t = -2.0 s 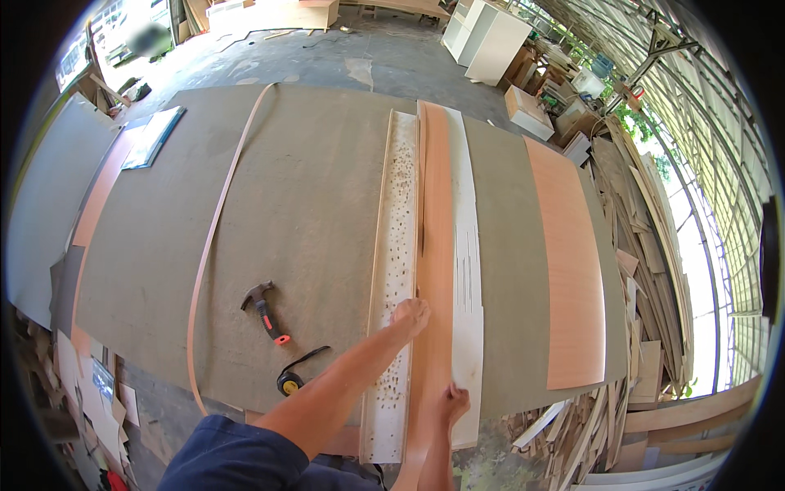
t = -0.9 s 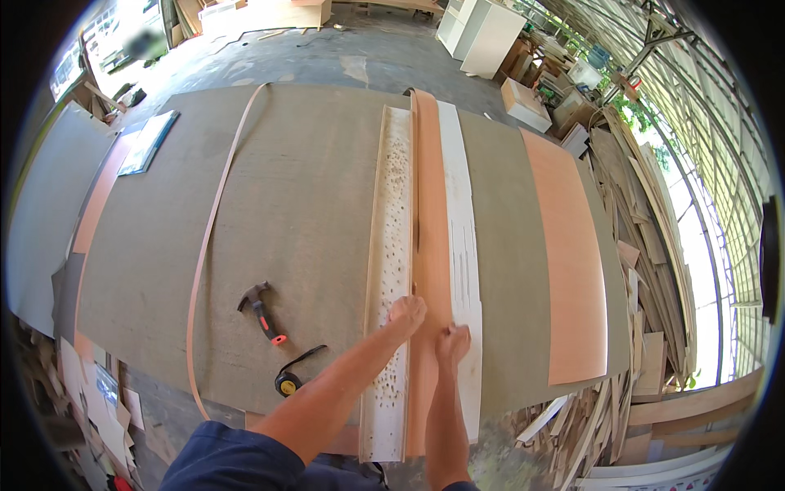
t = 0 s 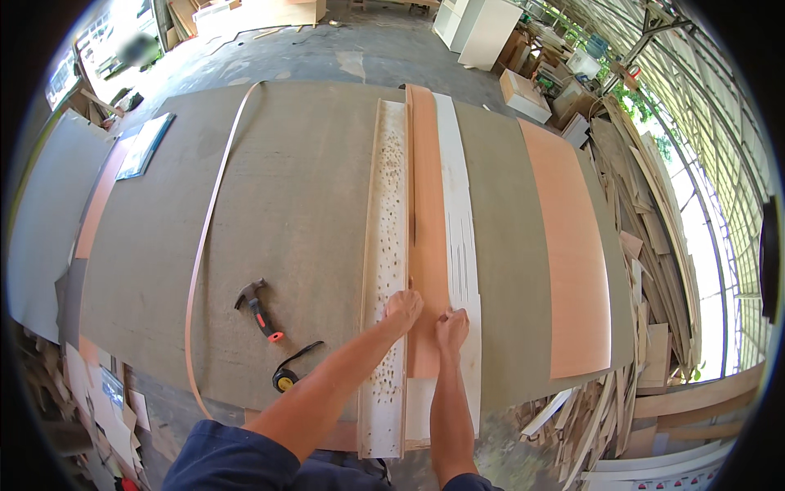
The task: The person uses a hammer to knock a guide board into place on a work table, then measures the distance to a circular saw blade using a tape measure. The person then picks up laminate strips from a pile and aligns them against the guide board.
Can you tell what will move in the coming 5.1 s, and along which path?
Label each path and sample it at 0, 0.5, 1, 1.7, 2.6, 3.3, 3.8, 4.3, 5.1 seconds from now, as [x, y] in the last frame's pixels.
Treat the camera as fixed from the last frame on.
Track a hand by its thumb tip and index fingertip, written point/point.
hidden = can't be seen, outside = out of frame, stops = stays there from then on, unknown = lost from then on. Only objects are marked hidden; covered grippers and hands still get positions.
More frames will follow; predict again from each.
long medium-width orange laminate strip: [429, 233] [430, 233] [427, 187] [441, 170] [445, 182] [448, 177] [457, 173] [569, 204] [535, 365]
thin orange laminate strip: hidden hidden hidden [407, 170] [405, 148] [297, 100] [87, 153] [233, 260] [244, 281]
left hand: [408, 307]/[405, 309] [410, 311]/[408, 312] [410, 311]/[409, 301] [384, 212]/[379, 207] [414, 158]/[414, 157] [323, 79]/[322, 73] [58, 198]/[69, 166] [160, 456]/[153, 441] [382, 464]/[389, 454]
right hand: [447, 315]/[448, 315] [445, 369]/[447, 364] [444, 282]/[449, 282] [471, 265]/[472, 267] [472, 273]/[474, 270] [477, 273]/[477, 272] [490, 260]/[486, 263] [613, 244]/[606, 252] outside

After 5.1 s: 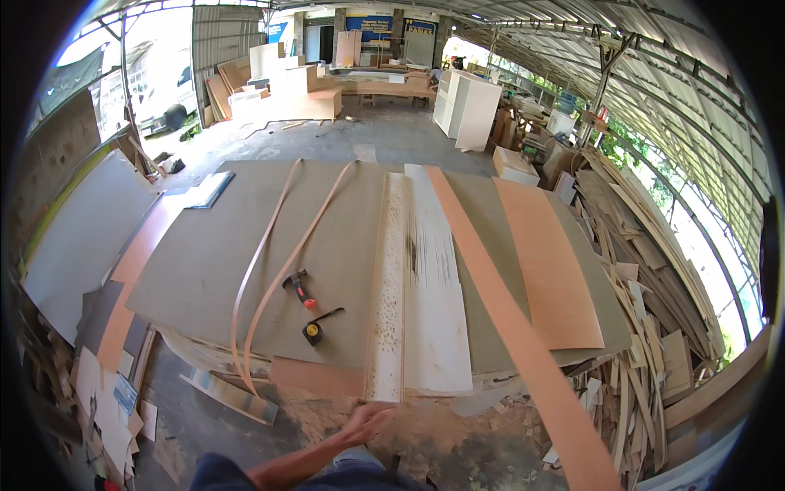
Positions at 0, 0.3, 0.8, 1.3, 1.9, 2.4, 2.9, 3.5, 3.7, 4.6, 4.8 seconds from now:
long medium-width orange laminate strip: [503, 307] [497, 344] [479, 362] [505, 375] [487, 396] [487, 384] [465, 361] [424, 355] [422, 349] [417, 341] [416, 335]
left hand: [384, 411]/[391, 410] [465, 360]/[478, 371] [455, 362]/[459, 367] [494, 378]/[497, 377] outside [475, 375]/[486, 382] [459, 413]/[461, 410] [419, 425]/[411, 425] [398, 424]/[391, 420] [403, 300]/[401, 286] [401, 304]/[400, 288]
right hand: outside outside outside outside [494, 448]/[503, 446] outside [486, 435]/[477, 433] [427, 362]/[442, 353] [424, 370]/[439, 359] [425, 369]/[431, 363] [426, 363]/[431, 356]

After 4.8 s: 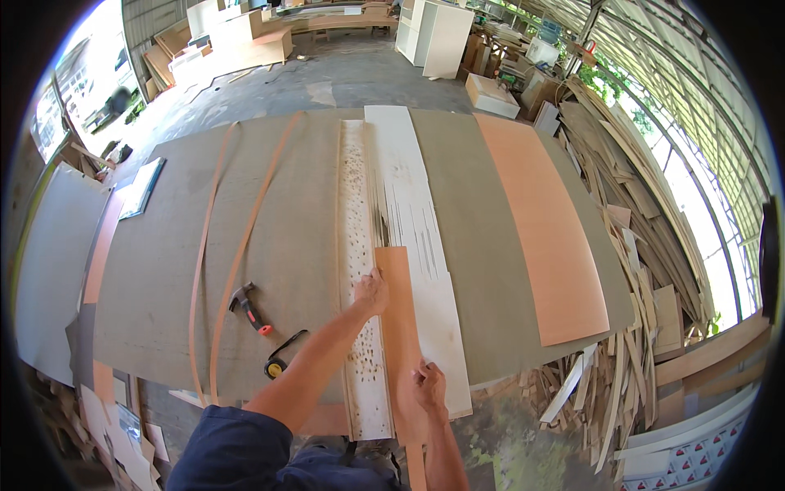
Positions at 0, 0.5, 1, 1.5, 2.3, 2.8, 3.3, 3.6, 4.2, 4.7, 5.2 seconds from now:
long medium-width orange laminate strip: [401, 338] [404, 330] [406, 310] [405, 304] [405, 277] [402, 264] [400, 254] [400, 253] [401, 249] [401, 241] [397, 242]
left hand: [378, 297]/[376, 277] [384, 294]/[382, 278] [391, 290]/[387, 280] [391, 289]/[385, 280] [394, 296]/[392, 285] [395, 293]/[392, 285] [391, 291]/[390, 291] stops
right hand: [416, 372]/[420, 362] [420, 355]/[421, 346] [419, 309]/[420, 313] [427, 364]/[430, 354] [421, 308]/[425, 302] [424, 326]/[426, 331] [426, 358]/[432, 349] [430, 361]/[430, 358] [433, 369]/[438, 360] [420, 302]/[422, 303] [431, 373]/[431, 369]

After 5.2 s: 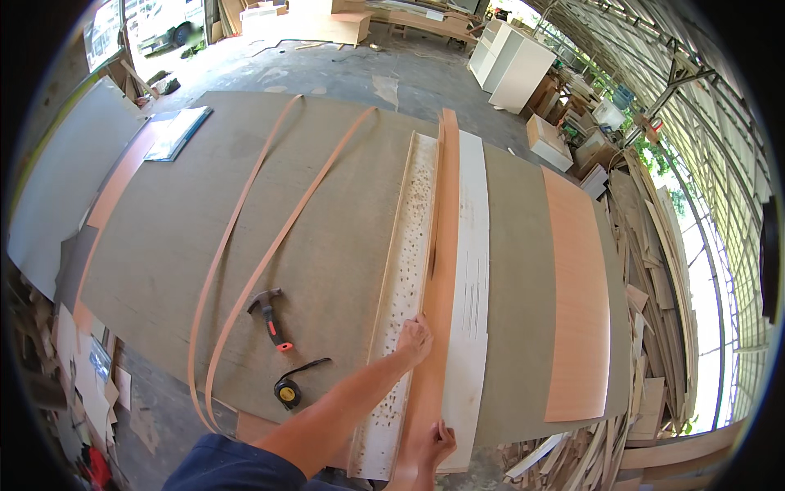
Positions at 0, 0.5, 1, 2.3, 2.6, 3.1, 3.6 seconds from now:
right hand: [437, 423]/[438, 419] [444, 360]/[447, 359] [444, 381]/[443, 384] [438, 400]/[443, 391] [438, 398]/[440, 394] [438, 392]/[442, 383] [445, 361]/[444, 366]

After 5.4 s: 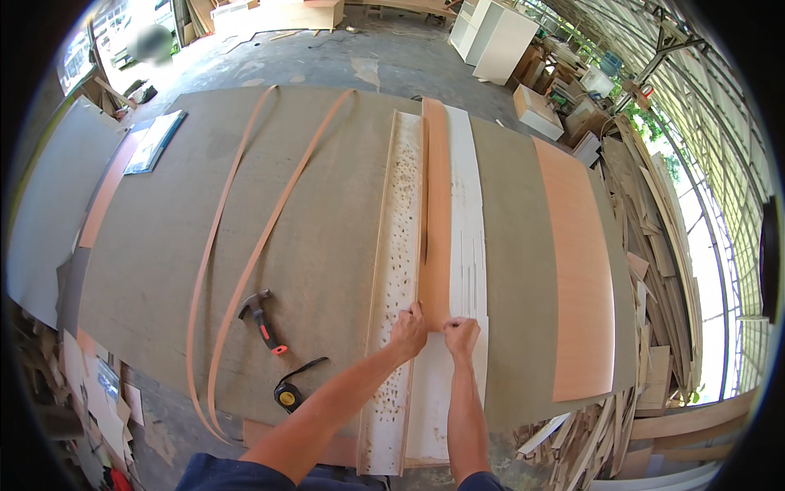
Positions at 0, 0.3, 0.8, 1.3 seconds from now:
long medium-width orange laminate strip: [438, 218] [442, 195] [456, 188] [463, 197]
left hand: [417, 329]/[414, 311] [417, 332]/[411, 299] [404, 304]/[400, 293] [434, 189]/[430, 173]
right hand: [451, 323]/[449, 323] [450, 278]/[451, 281] [467, 267]/[470, 270] [477, 286]/[478, 282]

